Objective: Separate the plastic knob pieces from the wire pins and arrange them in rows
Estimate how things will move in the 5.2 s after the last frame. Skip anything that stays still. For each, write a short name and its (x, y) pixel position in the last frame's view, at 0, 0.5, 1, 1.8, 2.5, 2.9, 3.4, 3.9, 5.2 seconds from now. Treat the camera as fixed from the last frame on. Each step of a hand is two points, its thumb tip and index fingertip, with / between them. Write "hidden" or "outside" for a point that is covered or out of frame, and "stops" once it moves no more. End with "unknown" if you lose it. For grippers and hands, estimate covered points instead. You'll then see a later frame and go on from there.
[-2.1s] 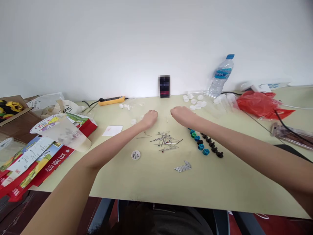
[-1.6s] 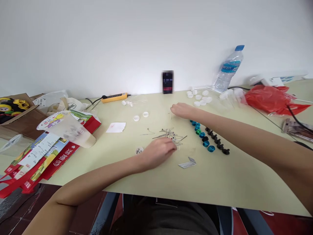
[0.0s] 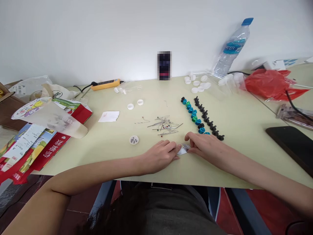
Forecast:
pile of wire pins: (163, 125) (163, 125) (162, 125) (164, 127) (161, 127) (155, 120) stops
left hand: (179, 159)/(181, 147) (170, 123)/(169, 118) (161, 121)/(165, 111) (163, 120)/(163, 124) (162, 118)/(162, 121) (166, 119)/(167, 123) (170, 143)/(167, 148) (152, 120)/(156, 124) (150, 117)/(152, 121)
right hand: (192, 149)/(194, 149) (173, 103)/(174, 104) (174, 102)/(173, 105) (181, 136)/(184, 139) (176, 123)/(176, 128) (177, 130)/(179, 132) (181, 126)/(179, 129) (184, 140)/(175, 144) (173, 130)/(171, 135)

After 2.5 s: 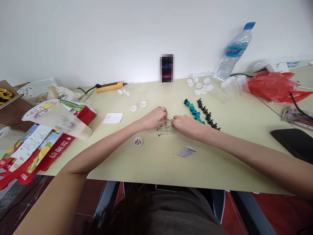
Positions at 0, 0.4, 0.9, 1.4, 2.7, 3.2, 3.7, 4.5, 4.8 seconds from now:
pile of wire pins: (165, 129) (159, 122) stops
left hand: (166, 120)/(166, 123) (171, 121)/(171, 124) (174, 145)/(172, 150) (156, 122)/(160, 126) (154, 119)/(156, 122) (162, 129)/(164, 133) (176, 137)/(174, 141) (182, 162)/(185, 151) (181, 154)/(184, 148)
right hand: (180, 125)/(180, 130) (182, 132)/(184, 134) (186, 128)/(183, 131) (189, 142)/(179, 146) (178, 132)/(176, 137) (177, 128)/(177, 131) (186, 132)/(187, 139) (195, 150)/(189, 145) (192, 149)/(187, 143)

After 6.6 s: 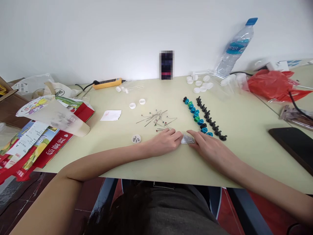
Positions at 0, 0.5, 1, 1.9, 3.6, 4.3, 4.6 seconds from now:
blue plastic knob: (210, 134) (210, 134) (210, 134) (210, 134) (210, 134) (193, 132) (186, 131)
row of silver rods: (187, 139) (179, 140) stops
pile of wire pins: (157, 119) (160, 120) (145, 118) (128, 126) (126, 124) (123, 123) (122, 123)
left hand: (180, 141)/(180, 138) (153, 121)/(156, 111) (149, 127)/(151, 110) (134, 125)/(142, 119) (133, 122)/(134, 125) (147, 127)/(143, 131) (131, 112)/(133, 117)
right hand: (193, 144)/(187, 134) (175, 128)/(164, 110) (149, 123)/(149, 118) (202, 83)/(203, 80) (196, 110)/(194, 113) unknown

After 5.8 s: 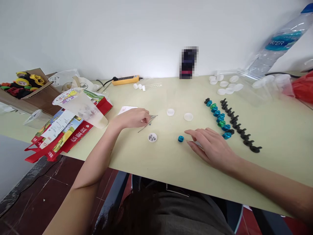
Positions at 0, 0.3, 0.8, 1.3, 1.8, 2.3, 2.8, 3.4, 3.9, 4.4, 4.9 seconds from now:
wire pin with red bead: hidden (146, 114) (162, 122) (180, 130) (180, 131) (181, 130) stops
white cap holding small metal parts: (153, 138) (153, 138) (153, 138) hidden hidden hidden hidden (153, 139) (173, 155) stops
thin silver rod: hidden hidden hidden hidden hidden hidden hidden (192, 146) (180, 159) stops
right hand: (189, 141)/(186, 134) (189, 142)/(185, 136) (195, 134)/(190, 130) (211, 135)/(206, 132) (208, 137)/(202, 138) (205, 137)/(201, 141) (207, 137)/(204, 140) (207, 149)/(199, 147) (191, 160)/(186, 164) stops

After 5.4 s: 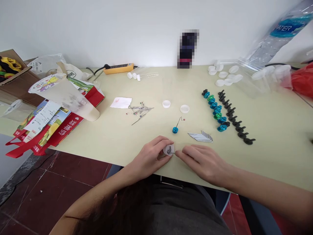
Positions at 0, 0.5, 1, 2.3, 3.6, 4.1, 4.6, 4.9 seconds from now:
blue plastic knob: (175, 130) (175, 130) (177, 129) (180, 124) (185, 127) (184, 129) (184, 131) (186, 132)
wire pin with red bead: (179, 122) (179, 122) (179, 122) (184, 113) (192, 118) (189, 117) (190, 118) (192, 120)
white cap holding small metal parts: (169, 149) (161, 141) stops
thin silver rod: (174, 153) (177, 146) (190, 127) (189, 128) (190, 131) stops
left hand: (171, 154)/(176, 145) (165, 147)/(166, 139) (180, 134)/(182, 131) (187, 131)/(188, 127) (189, 130)/(190, 132) (190, 134)/(190, 133) (190, 137)/(189, 134) (192, 141)/(190, 134)
right hand: (184, 157)/(179, 159) (185, 146)/(185, 150) (199, 131)/(198, 134) (198, 132)/(195, 132) (199, 135)/(192, 137) (204, 140)/(191, 137) (201, 133)/(192, 134) (200, 133)/(192, 133)

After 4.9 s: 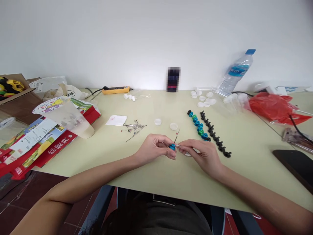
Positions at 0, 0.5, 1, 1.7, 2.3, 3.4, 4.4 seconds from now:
blue plastic knob: (173, 147) (171, 145) (170, 145) (165, 139) (166, 140) hidden hidden
wire pin with red bead: (177, 136) (172, 134) (171, 134) (168, 130) (169, 131) (164, 127) (165, 129)
thin silver rod: (178, 146) (177, 145) (176, 146) (175, 143) (175, 145) (172, 138) hidden
left hand: (178, 155)/(176, 149) (176, 151)/(174, 147) (175, 149)/(176, 146) (172, 142)/(172, 145) (173, 143)/(172, 146) (169, 137)/(168, 141) (169, 139)/(168, 142)
right hand: (185, 148)/(179, 148) (186, 150)/(178, 146) (187, 151)/(179, 148) (181, 146)/(182, 152) (181, 150)/(180, 152) (180, 140)/(171, 138) (181, 139)/(172, 136)

